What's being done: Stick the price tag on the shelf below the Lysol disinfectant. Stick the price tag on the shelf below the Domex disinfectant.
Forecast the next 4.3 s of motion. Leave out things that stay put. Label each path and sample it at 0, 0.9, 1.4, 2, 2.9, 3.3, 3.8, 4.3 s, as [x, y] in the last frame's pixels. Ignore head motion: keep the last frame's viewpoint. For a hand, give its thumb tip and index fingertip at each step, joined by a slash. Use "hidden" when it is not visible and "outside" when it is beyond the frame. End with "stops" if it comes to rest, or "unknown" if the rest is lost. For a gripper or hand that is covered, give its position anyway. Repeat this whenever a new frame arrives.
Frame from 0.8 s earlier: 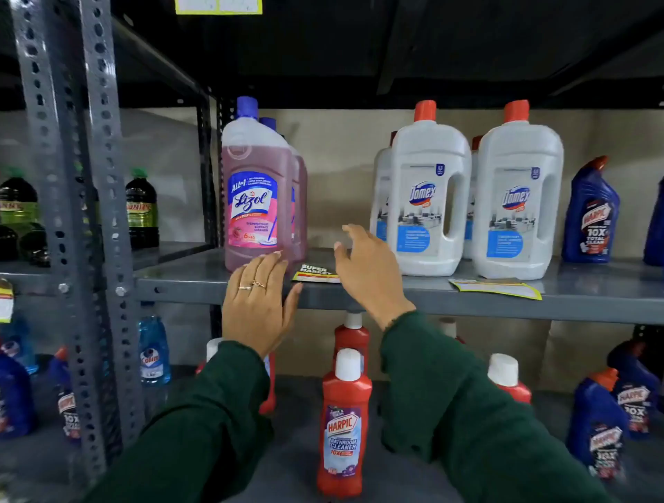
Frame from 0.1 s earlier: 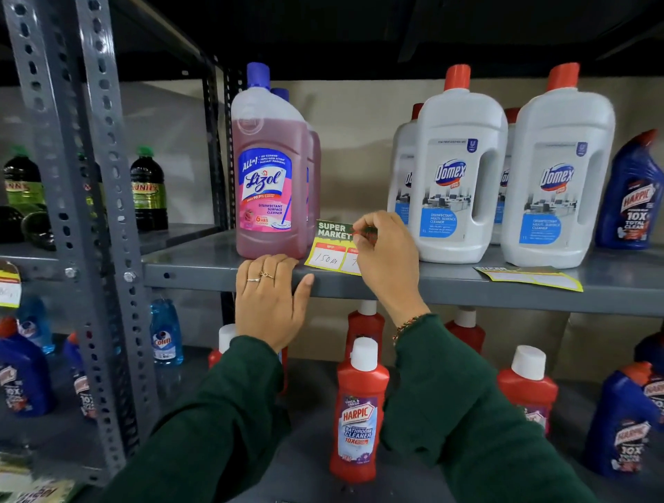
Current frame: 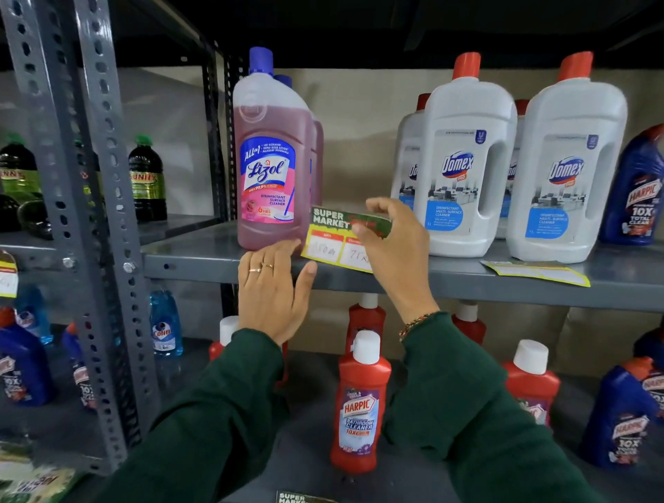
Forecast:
yellow-green price tag marked 150/75: [344, 239] [277, 306] [275, 291] [281, 291] stops
yellow-green price tag marked 200/150: [537, 273] [537, 273] [537, 273] [537, 273] [537, 273] [506, 269] [556, 292] [546, 327]
left hand: [308, 261]/[293, 245] [263, 283]/[264, 279] [260, 266]/[261, 268] [275, 256]/[274, 244] [250, 246]/[263, 228] [482, 267]/[461, 272] [513, 261]/[493, 234] [511, 299]/[511, 305]
right hand: [357, 225]/[363, 206] [304, 287]/[310, 291] [303, 269]/[310, 276] [288, 267]/[324, 255] [400, 252]/[385, 236] [533, 257]/[527, 248] [556, 269]/[562, 257] [571, 303]/[572, 306]

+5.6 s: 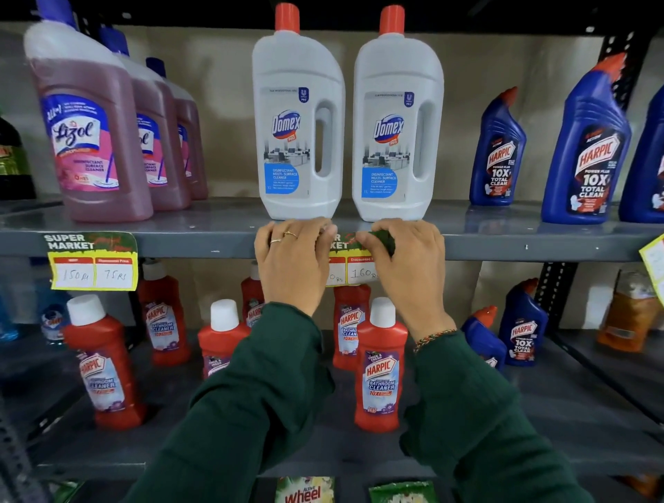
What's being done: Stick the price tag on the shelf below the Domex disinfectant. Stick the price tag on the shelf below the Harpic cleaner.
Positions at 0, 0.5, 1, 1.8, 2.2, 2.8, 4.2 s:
yellow-green price tag marked 120/100: [656, 264] [656, 264] [656, 264] outside outside [651, 280] [641, 262]
left hand: [325, 227]/[324, 225] [291, 234]/[308, 212] [500, 219]/[507, 199] [636, 232]/[618, 217] [653, 253]/[640, 250] [640, 254]/[631, 265] [607, 235]/[610, 226]
right hand: [362, 234]/[377, 232] [394, 231]/[386, 223] [594, 241]/[581, 204] outside outside outside outside

